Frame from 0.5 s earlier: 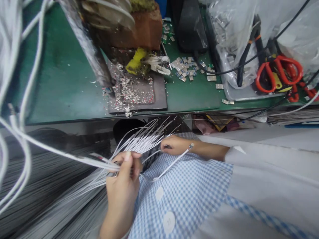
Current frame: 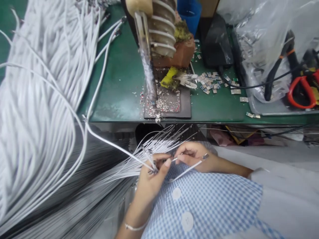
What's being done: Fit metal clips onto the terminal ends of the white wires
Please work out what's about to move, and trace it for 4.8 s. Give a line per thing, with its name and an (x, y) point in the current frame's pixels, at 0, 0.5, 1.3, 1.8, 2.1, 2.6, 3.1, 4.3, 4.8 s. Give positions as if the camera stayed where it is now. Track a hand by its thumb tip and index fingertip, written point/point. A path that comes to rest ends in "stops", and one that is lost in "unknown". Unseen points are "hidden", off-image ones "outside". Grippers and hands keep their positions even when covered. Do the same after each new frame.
small bunch of white wires: (151, 167) (147, 170) (154, 169) (149, 169) (153, 172) (161, 171) (165, 169) (158, 168) (161, 167)
thin solder wire: (244, 135) (236, 132) (217, 134) (218, 134) (217, 134) (221, 136) (219, 133) (218, 135) (220, 137)
left hand: (169, 162)/(169, 157) (169, 166)/(170, 168) (166, 170)/(171, 169) (161, 167)/(163, 168) (164, 168)/(166, 167) (167, 170)/(176, 172) (167, 171)/(182, 170) (152, 160)/(161, 161) (162, 164)/(169, 167)
right hand: (177, 155)/(174, 158) (179, 157)/(182, 156) (172, 163)/(165, 161) (166, 163)/(164, 164) (167, 162)/(168, 162) (171, 144)/(170, 153) (162, 158)/(170, 159) (165, 162)/(166, 160) (171, 160)/(167, 161)

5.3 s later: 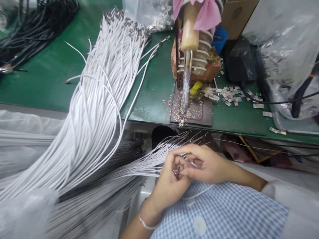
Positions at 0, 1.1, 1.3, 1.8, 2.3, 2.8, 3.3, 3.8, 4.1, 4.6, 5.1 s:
small bunch of white wires: (180, 166) (184, 173) (183, 172) (185, 166) (179, 145) (177, 130) (177, 124) (176, 124) (176, 123) (176, 123) (173, 136)
thin solder wire: (242, 145) (243, 145) (243, 144) (243, 143) (265, 149) (260, 149) (260, 145) (258, 146) (258, 146) (260, 146) (231, 139)
left hand: (191, 171)/(185, 153) (193, 172)/(190, 172) (192, 170)/(191, 173) (184, 166)/(187, 173) (179, 149)/(182, 152) (180, 132)/(181, 136) (179, 123)/(181, 125) (178, 123)/(178, 126) (178, 119)/(179, 122) (177, 120)/(178, 123) (174, 135)/(176, 138)
right hand: (184, 171)/(177, 162) (189, 178)/(187, 172) (188, 166)/(191, 171) (192, 158)/(197, 162) (213, 146)/(201, 141) (196, 131)/(199, 135) (195, 121)/(197, 126) (194, 127)/(197, 132) (194, 125)/(196, 130) (195, 127)/(197, 132) (236, 126)/(240, 128)

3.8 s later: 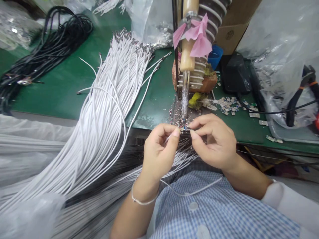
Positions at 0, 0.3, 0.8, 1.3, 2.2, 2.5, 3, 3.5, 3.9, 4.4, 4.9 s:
small bunch of white wires: (177, 133) (177, 131) (177, 131) (175, 144) (178, 147) (177, 153) (182, 153) (182, 163) (182, 163) (180, 154) (178, 148)
thin solder wire: (252, 155) (252, 155) (253, 155) (229, 147) (229, 149) (233, 149) (232, 147) (252, 156) (252, 155) (251, 154) (254, 156)
left hand: (179, 132)/(179, 134) (179, 128)/(180, 131) (178, 128)/(179, 131) (175, 143)/(178, 145) (179, 149)/(180, 151) (179, 154)/(180, 157) (183, 154)/(183, 156) (185, 163)/(185, 167) (186, 162)/(185, 167) (185, 156)/(184, 156) (179, 146)/(179, 151)
right hand: (194, 136)/(196, 140) (194, 134)/(195, 139) (195, 135)/(196, 140) (234, 134)/(237, 136) (237, 142)/(233, 143) (241, 135)/(239, 139) (238, 140)/(234, 141) (195, 159)/(190, 159) (195, 160)/(190, 159) (191, 166)/(186, 167) (197, 150)/(199, 155)

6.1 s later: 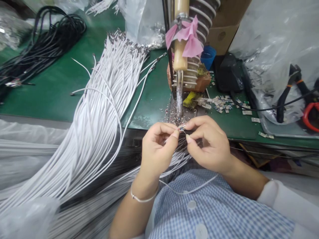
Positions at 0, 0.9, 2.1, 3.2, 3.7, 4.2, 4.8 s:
small bunch of white wires: (177, 132) (176, 127) (156, 156) hidden hidden hidden hidden
thick bundle of white wires: hidden hidden hidden (78, 156) (73, 159) (84, 154) (84, 144)
left hand: (179, 133)/(178, 137) (175, 127)/(173, 130) (159, 161)/(161, 160) (95, 179)/(48, 172) (101, 167)/(63, 180) (106, 187)/(75, 188) (113, 157)/(80, 151)
right hand: (189, 139)/(192, 145) (189, 134)/(192, 139) (201, 166)/(203, 170) (192, 172)/(194, 177) (191, 174)/(195, 180) (187, 172)/(190, 177) (183, 174)/(186, 180)

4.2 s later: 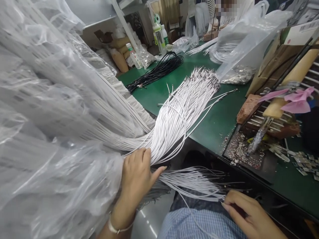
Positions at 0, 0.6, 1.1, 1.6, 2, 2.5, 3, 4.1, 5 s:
thick bundle of white wires: (160, 136) (163, 130) (139, 121) (166, 109) (181, 103) (159, 101) (154, 104) (176, 149) (189, 173)
thin solder wire: hidden hidden (274, 216) (280, 219) (291, 222) (286, 222) (283, 218) (284, 226) (303, 227)
left hand: (162, 165)/(150, 154) (171, 148)/(158, 133) (150, 129)/(135, 121) unknown
right hand: (226, 204)/(228, 213) (221, 203)/(222, 212) (218, 203)/(219, 210) (214, 202)/(212, 206) (222, 206)/(220, 208) (219, 203)/(216, 206) (218, 202)/(213, 203) (216, 202)/(216, 207) (219, 184)/(215, 186)

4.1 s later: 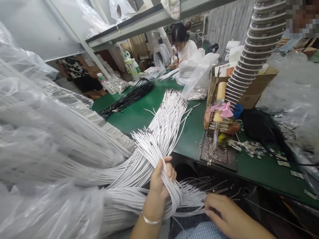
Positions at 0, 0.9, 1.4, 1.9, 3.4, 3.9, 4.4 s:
thick bundle of white wires: (160, 166) (177, 189) (179, 188) (175, 189) (182, 189) (188, 179) (192, 167)
thin solder wire: (259, 207) (263, 199) hidden hidden (266, 213) (288, 209) (284, 196)
left hand: (164, 162)/(170, 159) (198, 201)/(195, 207) (198, 203)/(198, 204) (190, 194)/(193, 196) (200, 194)/(202, 198) (207, 186)/(206, 192) (208, 172)/(207, 175)
right hand: (209, 210)/(210, 216) (204, 189)/(202, 193) (218, 203)/(224, 214) (226, 218)/(238, 227) (209, 196)/(217, 203) (226, 186)/(221, 184) (226, 173)/(223, 175)

